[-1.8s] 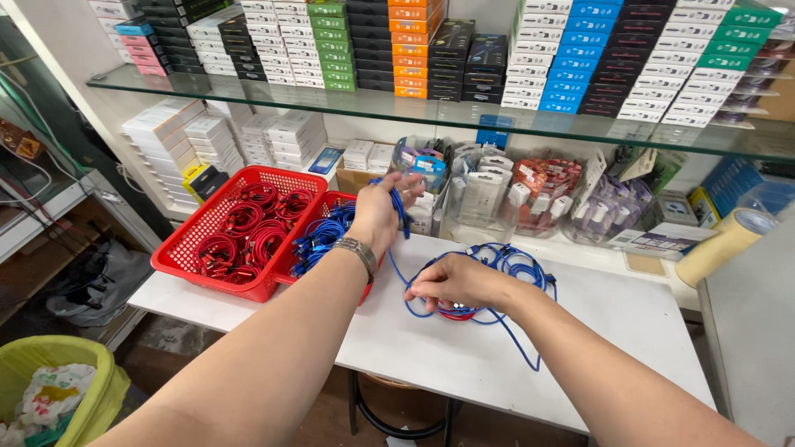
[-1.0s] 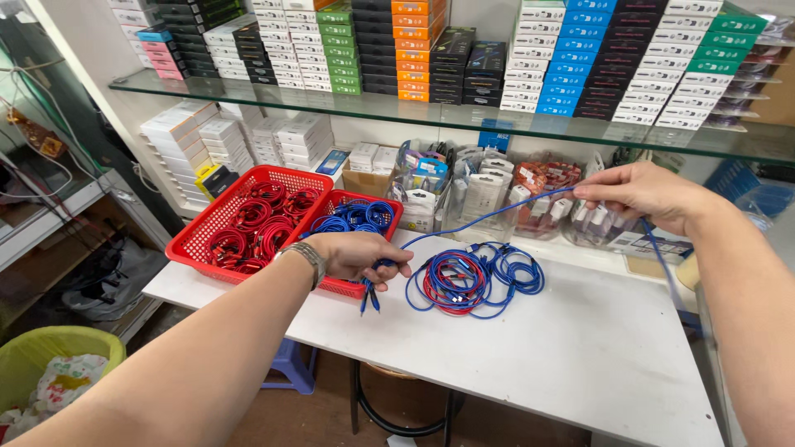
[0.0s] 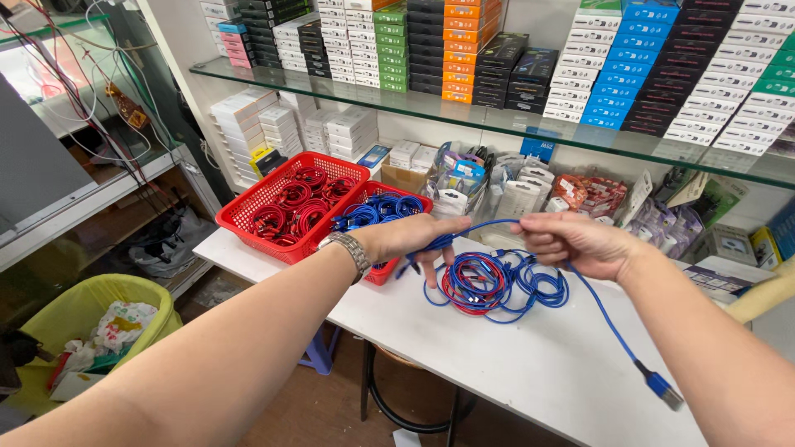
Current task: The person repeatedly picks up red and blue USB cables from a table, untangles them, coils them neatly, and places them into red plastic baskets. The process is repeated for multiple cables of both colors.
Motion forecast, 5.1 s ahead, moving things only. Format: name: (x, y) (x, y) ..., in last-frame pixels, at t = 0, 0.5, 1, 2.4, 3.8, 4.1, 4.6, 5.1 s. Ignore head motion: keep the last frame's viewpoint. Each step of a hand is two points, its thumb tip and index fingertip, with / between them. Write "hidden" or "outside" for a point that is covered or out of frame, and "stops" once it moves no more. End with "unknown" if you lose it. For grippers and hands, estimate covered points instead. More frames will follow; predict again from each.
blue USB cable: (441, 241) (461, 184) (472, 247) (502, 245) (369, 216) (381, 219) hidden hidden
left hand: (462, 224)/(447, 261) (460, 145)/(471, 150) (482, 218)/(476, 241) (485, 242)/(485, 246) (360, 218)/(352, 211) (374, 198)/(372, 190) (449, 219)/(451, 219) (447, 261)/(442, 265)
right hand: (521, 221)/(510, 237) (460, 254)/(445, 263) (498, 227)/(486, 228) (530, 234)/(506, 238) (375, 214)/(384, 201) (387, 203)/(393, 202) (481, 241)/(482, 248) (482, 308)/(484, 293)

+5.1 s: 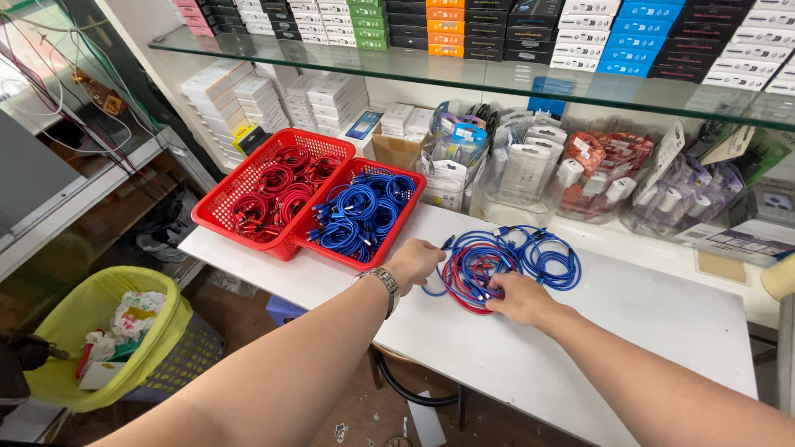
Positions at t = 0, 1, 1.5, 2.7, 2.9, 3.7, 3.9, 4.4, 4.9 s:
blue USB cable: (484, 267) (615, 264) (591, 303) (581, 305) (594, 269) (676, 240) (602, 208) (578, 236) (535, 242)
red USB cable: (476, 278) (468, 254) (460, 270) (439, 238) (436, 254) (458, 332) stops
left hand: (444, 255)/(440, 257) (429, 206)/(428, 214) (435, 244)/(422, 230) (449, 181)/(453, 190) (444, 199)/(448, 201) (670, 226)/(677, 234) (581, 191)/(580, 212) (564, 212)/(560, 228) (515, 227)/(515, 241)
right hand: (486, 302)/(488, 284) (642, 261)/(647, 268) (490, 293)/(487, 285) (561, 323)/(560, 312) (593, 254)/(584, 268) (739, 129)/(712, 130) outside (598, 229)/(576, 229) (574, 250)/(562, 250)

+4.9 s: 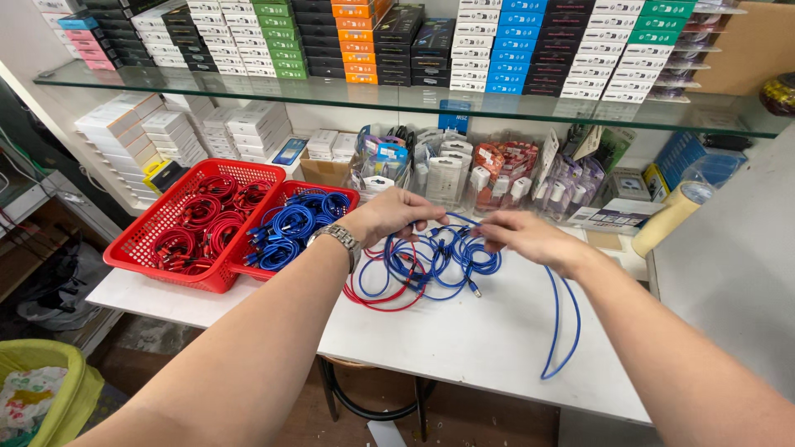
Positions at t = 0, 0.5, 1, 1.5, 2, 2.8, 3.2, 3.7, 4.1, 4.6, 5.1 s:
blue USB cable: (457, 220) (450, 135) (432, 204) (473, 221) (442, 189) (410, 127) (411, 179) (455, 202) (459, 185) (418, 226) (431, 186)
left hand: (440, 209)/(442, 223) (419, 120)/(447, 121) (296, 174)/(305, 167) (455, 205)/(466, 217) (426, 169)/(438, 175) (363, 131)/(381, 134) (416, 142)/(433, 146) (450, 195)/(466, 213) (456, 146)/(483, 152) (418, 216)/(430, 235) (443, 156)/(455, 165)
right hand: (489, 225)/(481, 229) (519, 189)/(509, 194) (583, 223)/(577, 235) (507, 218)/(498, 230) (518, 249)/(502, 252) (520, 132)/(510, 143) (403, 253)/(396, 278) (547, 117)/(533, 132) (441, 233)/(429, 249) (491, 170)/(490, 184) (425, 250)/(411, 263)

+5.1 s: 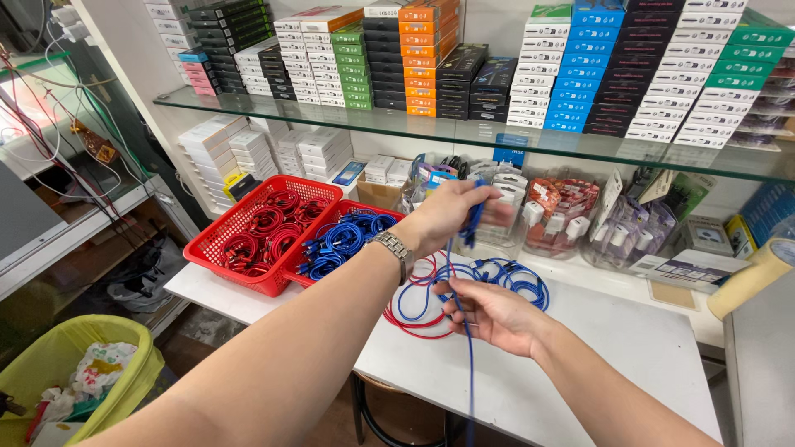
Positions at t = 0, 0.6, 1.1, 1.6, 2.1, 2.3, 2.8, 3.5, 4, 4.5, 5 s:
blue USB cable: (473, 217) (491, 229) (449, 252) (471, 208) (460, 261) (479, 238) (451, 238) (488, 228) (484, 233) (426, 247) (355, 236)
left hand: (487, 190)/(500, 199) (481, 190)/(493, 209) (446, 237)/(439, 253) (465, 176)/(479, 187) (466, 229)/(464, 254) (460, 194)/(465, 210) (444, 206)/(453, 215) (471, 227)/(477, 233) (465, 229)/(466, 236) (418, 242)/(416, 245) (344, 228)/(341, 228)
right hand: (462, 278)/(448, 290) (533, 236)/(524, 243) (490, 267)/(475, 281) (465, 269)/(446, 271) (497, 241)/(486, 247) (487, 248)/(473, 244) (464, 254)/(450, 254) (507, 242)/(498, 237) (501, 237)/(491, 237) (439, 237)/(438, 233) (368, 231)/(368, 226)

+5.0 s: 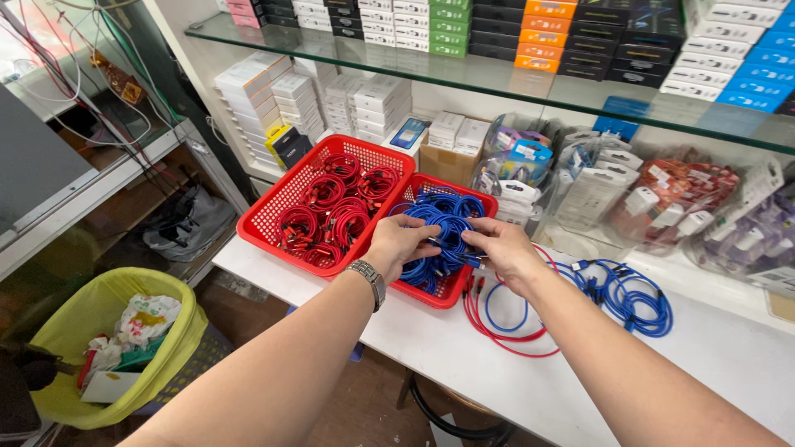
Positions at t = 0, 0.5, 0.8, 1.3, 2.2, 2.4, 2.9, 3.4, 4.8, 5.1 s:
blue USB cable: (447, 238) (411, 239) (413, 233) hidden hidden hidden hidden hidden hidden hidden
blue USB cable: hidden hidden hidden hidden (610, 323) (604, 317) (628, 320) (632, 268) (660, 262) (766, 289)
left hand: (436, 229)/(428, 226) (395, 237)/(386, 228) (392, 226)/(384, 217) (485, 230)/(477, 214) (599, 326)/(599, 311) (609, 343)/(607, 329) (646, 234)/(659, 242) (637, 249)/(648, 268) (672, 206)/(686, 228) (768, 262)/(748, 293)
right hand: (466, 235)/(461, 226) (418, 233)/(422, 220) (414, 236)/(423, 224) (482, 242)/(480, 242) (638, 329)/(628, 335) (636, 320)/(628, 328) (681, 320)/(654, 317) (792, 213)/(782, 209) outside outside/(760, 299)

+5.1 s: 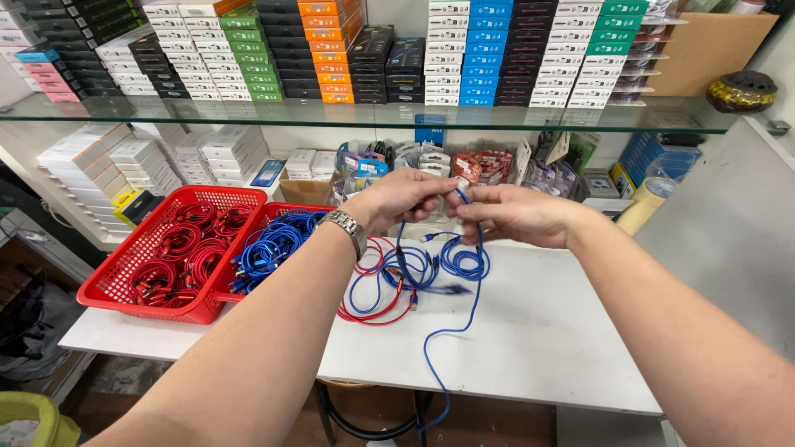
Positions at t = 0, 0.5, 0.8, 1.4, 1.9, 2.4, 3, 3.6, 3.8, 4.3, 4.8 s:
blue USB cable: (457, 199) (439, 192) (458, 188) (447, 160) (403, 221) (458, 175) (470, 206) (432, 224) (450, 202) (421, 221) (458, 204)
left hand: (450, 182)/(453, 205) (424, 173)/(432, 191) (451, 189)/(447, 213) (434, 127)/(459, 134) (414, 203)/(417, 222) (446, 133)/(468, 141) (460, 169)/(472, 194) (443, 207)/(438, 233) (451, 169)/(451, 192) (437, 188)/(433, 199) (438, 165)/(440, 182)
right hand: (470, 205)/(463, 208) (500, 256)/(488, 253) (503, 172)/(494, 184) (521, 208)/(512, 212) (466, 206)/(464, 223) (457, 215)/(442, 222) (516, 182)/(515, 194) (497, 200)/(491, 215) (535, 180)/(529, 188) (435, 253)/(423, 272) (493, 196)/(489, 205)

